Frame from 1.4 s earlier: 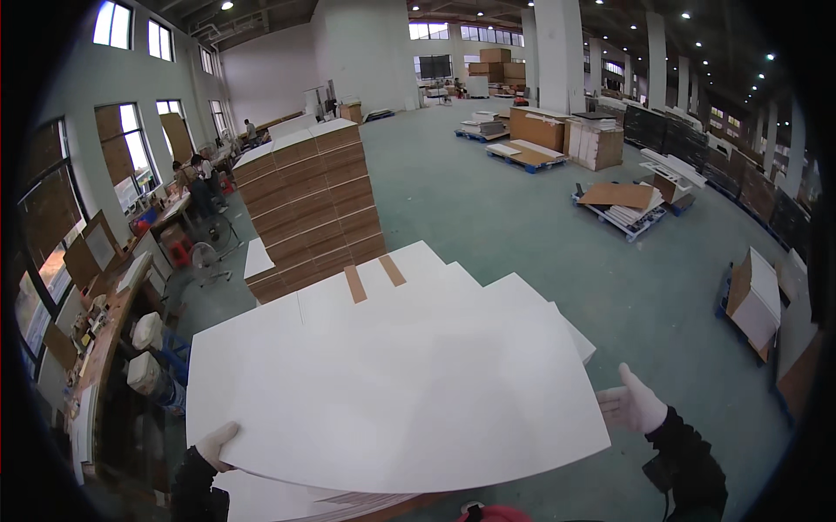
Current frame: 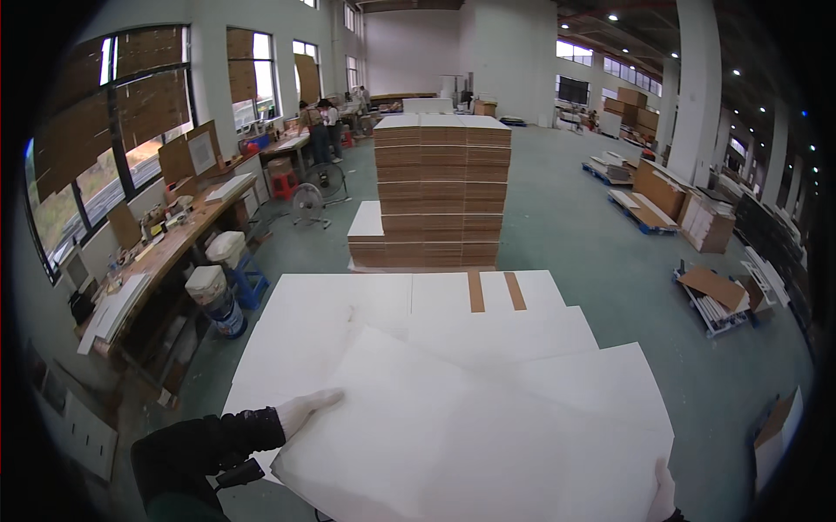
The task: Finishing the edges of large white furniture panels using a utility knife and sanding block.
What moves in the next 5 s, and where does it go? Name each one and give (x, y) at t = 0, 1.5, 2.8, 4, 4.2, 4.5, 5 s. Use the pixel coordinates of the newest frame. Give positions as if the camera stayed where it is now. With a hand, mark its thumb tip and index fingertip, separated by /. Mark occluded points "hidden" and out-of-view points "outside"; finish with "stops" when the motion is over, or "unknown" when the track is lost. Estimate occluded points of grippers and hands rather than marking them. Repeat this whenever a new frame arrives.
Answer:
bunch of white panels: (470, 450) outside (150, 317) (250, 190) (251, 183) (247, 181) (237, 182)
right hand: (663, 461)/(634, 462) (227, 487)/(233, 482) (179, 344)/(194, 344) (287, 180)/(294, 187) (293, 162)/(296, 168) (288, 156)/(286, 161) (263, 161)/(260, 166)

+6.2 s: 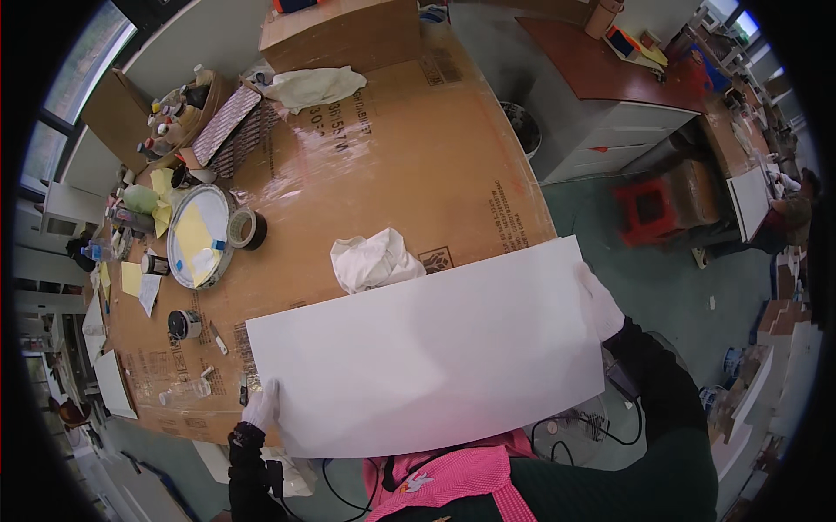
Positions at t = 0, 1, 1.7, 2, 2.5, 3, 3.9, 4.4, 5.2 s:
bunch of white panels: (425, 359) (384, 382) stops
left hand: (276, 385)/(278, 404) (256, 404)/(273, 397) outside outside outside outside (179, 516)/(186, 515) (157, 513)/(162, 512) outside
right hand: (582, 264)/(551, 267) (505, 464)/(504, 460) outside outside outside (246, 507)/(245, 496) (169, 476)/(171, 471) (169, 461)/(170, 457) (164, 517)/(163, 513)

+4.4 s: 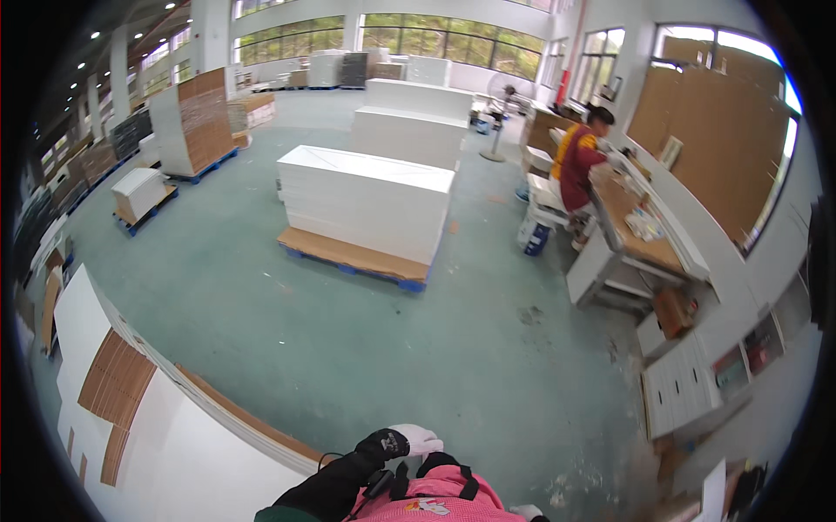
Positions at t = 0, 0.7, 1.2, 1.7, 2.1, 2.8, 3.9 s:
bunch of white panels: (81, 326) (81, 326) (90, 322) (84, 318) (98, 345) (102, 350) (100, 336)
left hand: (442, 445)/(430, 446) (233, 337)/(250, 337) (115, 374)/(114, 386) (133, 364)/(121, 367) (117, 360)/(117, 362) (131, 382)/(133, 388) (112, 407)/(120, 409)
right hand: (506, 512)/(507, 508) (381, 273)/(388, 280) (273, 282)/(283, 286) (117, 262)/(122, 271) (83, 272)/(92, 281) (86, 272)/(94, 280) (97, 270)/(100, 286)

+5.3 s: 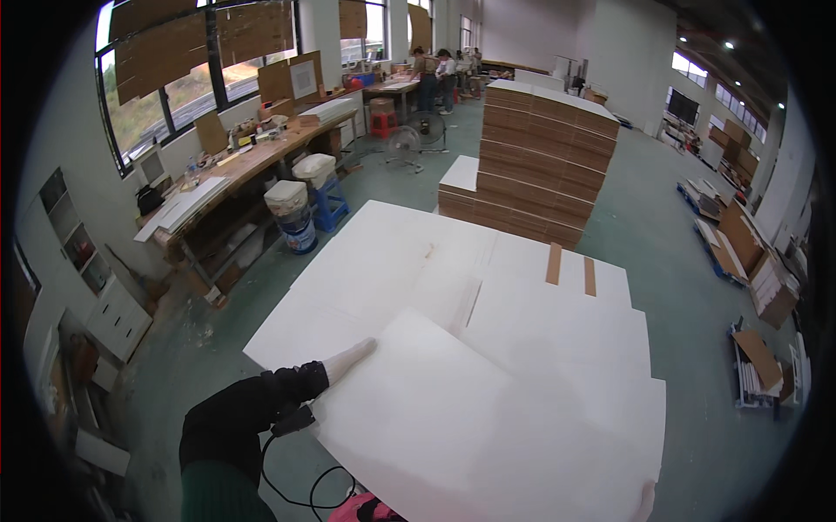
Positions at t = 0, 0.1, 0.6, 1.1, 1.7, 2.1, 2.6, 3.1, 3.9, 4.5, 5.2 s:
bunch of white panels: (483, 437) (475, 442) (294, 450) (215, 406) (210, 311) (238, 256) (299, 203) (346, 161) (372, 133) (344, 121) (328, 109)
left hand: (380, 343)/(393, 358) (357, 346)/(373, 359) (178, 384)/(202, 391) (124, 366)/(139, 372) (142, 273)/(153, 279) (202, 200)/(211, 209) (275, 154)/(281, 162) (320, 125)/(324, 130) (337, 109)/(343, 111) (305, 113)/(309, 116) (295, 120)/(296, 126)

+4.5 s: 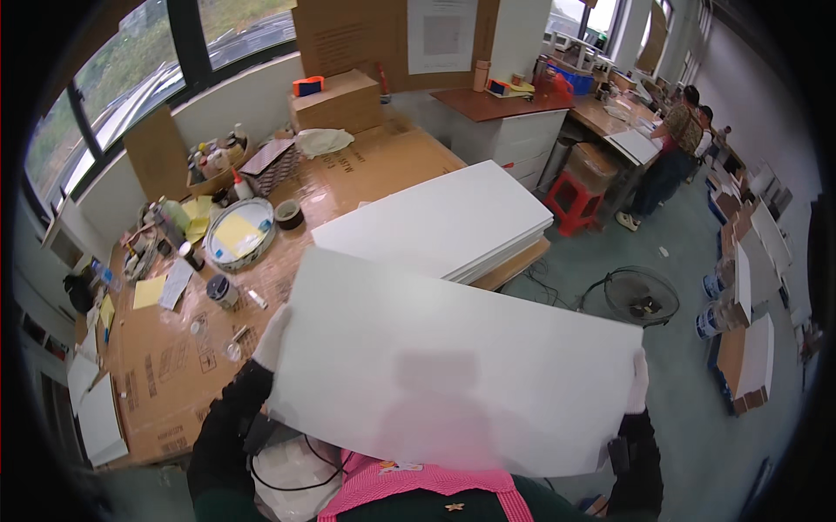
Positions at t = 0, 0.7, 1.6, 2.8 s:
bunch of white panels: (451, 372) (421, 270) (436, 260) (436, 234)
left hand: (285, 309)/(309, 310) (257, 295)/(270, 301) (290, 260)/(307, 264) (285, 268)/(303, 280)
right hand: (639, 350)/(614, 341) (500, 156)/(485, 166) (529, 173)/(514, 198) (547, 164)/(537, 180)

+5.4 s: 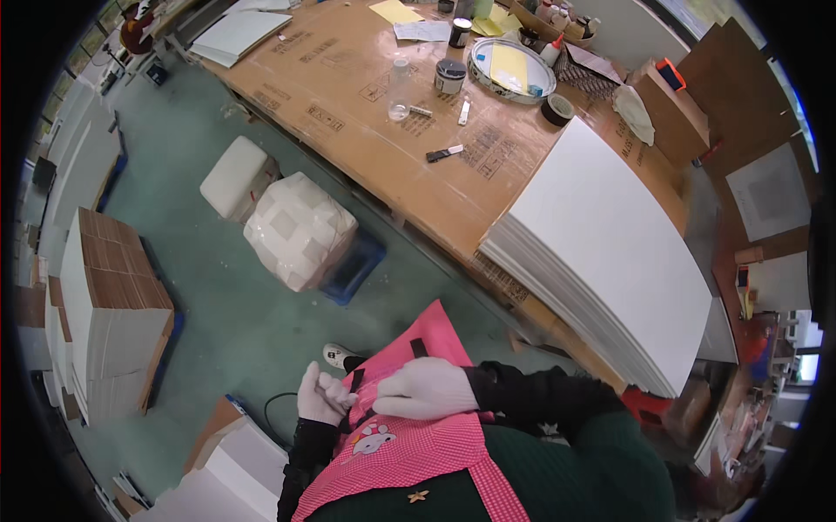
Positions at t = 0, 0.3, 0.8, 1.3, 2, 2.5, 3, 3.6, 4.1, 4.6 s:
left hand: (311, 363)/(322, 388) (216, 388)/(220, 411) (164, 313)/(165, 330) (127, 259)/(129, 263) (98, 218)/(101, 214) (93, 173)/(96, 170) (84, 174)/(86, 163) (70, 193)/(69, 187) (74, 235)/(75, 230) (73, 273)/(75, 273)
right hand: (387, 402)/(394, 400) (240, 395)/(255, 392) (174, 329)/(189, 331) (130, 244)/(142, 247) (118, 195)/(128, 195) (110, 158)/(115, 156) (99, 153)/(105, 152) (85, 168)/(90, 166) (74, 201)/(76, 200) (60, 236)/(62, 235)

